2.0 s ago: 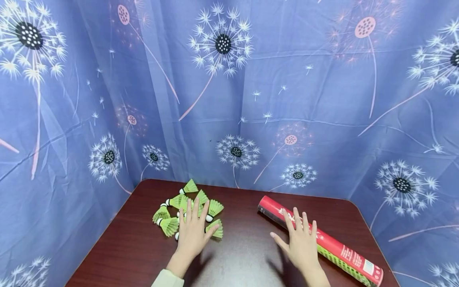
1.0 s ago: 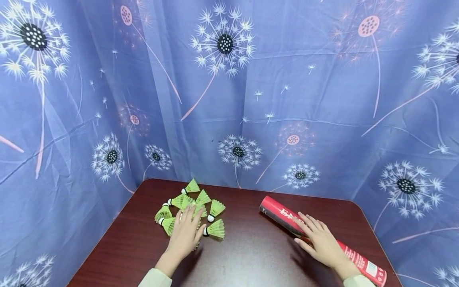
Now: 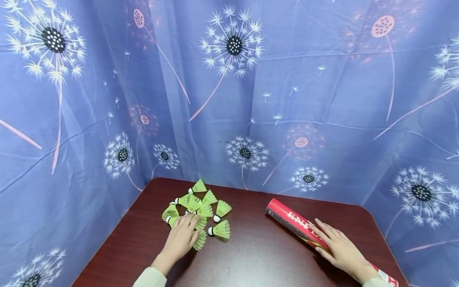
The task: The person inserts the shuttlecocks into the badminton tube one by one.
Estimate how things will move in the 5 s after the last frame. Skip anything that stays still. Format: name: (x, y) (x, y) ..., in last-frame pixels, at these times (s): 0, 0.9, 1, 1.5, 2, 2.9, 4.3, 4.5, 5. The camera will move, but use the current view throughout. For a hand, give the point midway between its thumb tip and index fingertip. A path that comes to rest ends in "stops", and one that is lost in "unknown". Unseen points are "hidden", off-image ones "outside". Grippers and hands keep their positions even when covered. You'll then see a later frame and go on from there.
yellow-green shuttlecock: (220, 230) (220, 230) (220, 230) (220, 230) (227, 232) (227, 227) (219, 220) (217, 219) (214, 215)
left hand: (202, 223) (200, 226) (202, 226) (222, 227) (230, 234) (226, 231) (216, 222) (216, 221) (212, 215)

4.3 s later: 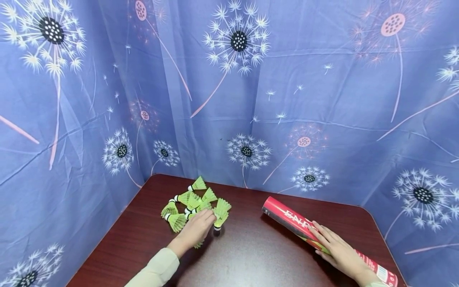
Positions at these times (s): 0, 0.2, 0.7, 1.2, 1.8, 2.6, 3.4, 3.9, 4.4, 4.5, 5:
red badminton tube: (328, 242) (327, 241) (324, 242) (321, 243) (315, 244) (309, 245) stops
yellow-green shuttlecock: (220, 219) (218, 218) (215, 214) (217, 210) (223, 205) (235, 210) (238, 215) hidden hidden hidden hidden
left hand: (216, 221) (216, 219) (213, 213) (212, 209) (216, 204) (228, 212) (236, 217) (238, 217) (235, 217) (233, 217) (208, 215)
right hand: (315, 239) (315, 239) (313, 241) (310, 244) (305, 245) (299, 249) stops

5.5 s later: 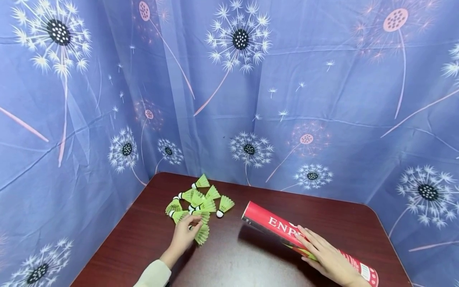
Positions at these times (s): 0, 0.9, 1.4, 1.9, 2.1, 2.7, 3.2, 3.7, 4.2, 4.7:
red badminton tube: (309, 243) (308, 244) (308, 244) (307, 244) (307, 245) (305, 245) (304, 245) (302, 244) stops
yellow-green shuttlecock: (202, 234) (201, 235) (202, 232) (207, 222) (208, 219) (215, 212) (223, 212) (227, 214) (232, 216) (233, 213)
left hand: (204, 222) (204, 229) (204, 223) (208, 213) (208, 209) (213, 202) (220, 201) (224, 205) (229, 213) (232, 216)

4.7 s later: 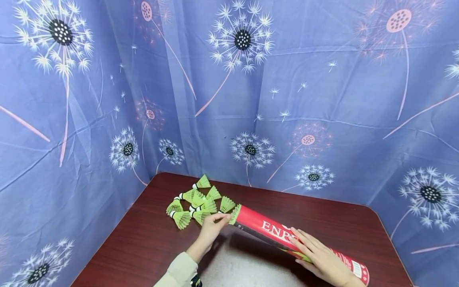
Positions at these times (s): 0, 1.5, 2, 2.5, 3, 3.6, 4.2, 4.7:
yellow-green shuttlecock: (199, 216) (199, 216) (199, 216) (199, 216) (199, 216) (205, 218) (207, 215) (212, 209)
left hand: (233, 216) (231, 218) (221, 214) (207, 207) (205, 217) (202, 222) (203, 220) (209, 218)

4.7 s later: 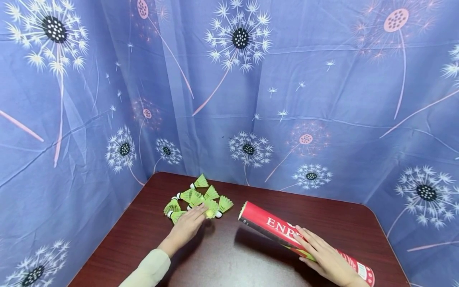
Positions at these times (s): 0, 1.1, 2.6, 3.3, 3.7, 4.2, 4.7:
red badminton tube: (306, 243) (303, 243) (298, 243) (297, 243) (297, 243) (299, 242) (301, 242)
yellow-green shuttlecock: (210, 210) (224, 207) (233, 211) (235, 211) (235, 212) hidden hidden
left hand: (207, 218) (217, 212) (230, 217) (234, 220) (232, 217) (204, 199) (176, 202)

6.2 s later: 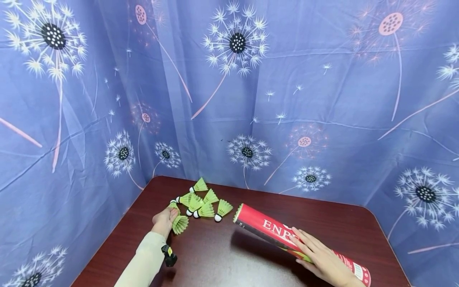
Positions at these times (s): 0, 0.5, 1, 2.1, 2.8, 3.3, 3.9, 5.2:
yellow-green shuttlecock: (174, 209) (171, 205) (184, 199) (218, 217) (225, 223) (228, 222) (231, 219) hidden
left hand: (174, 208) (172, 204) (182, 200) (212, 218) (220, 224) (226, 220) (231, 219) (217, 208)

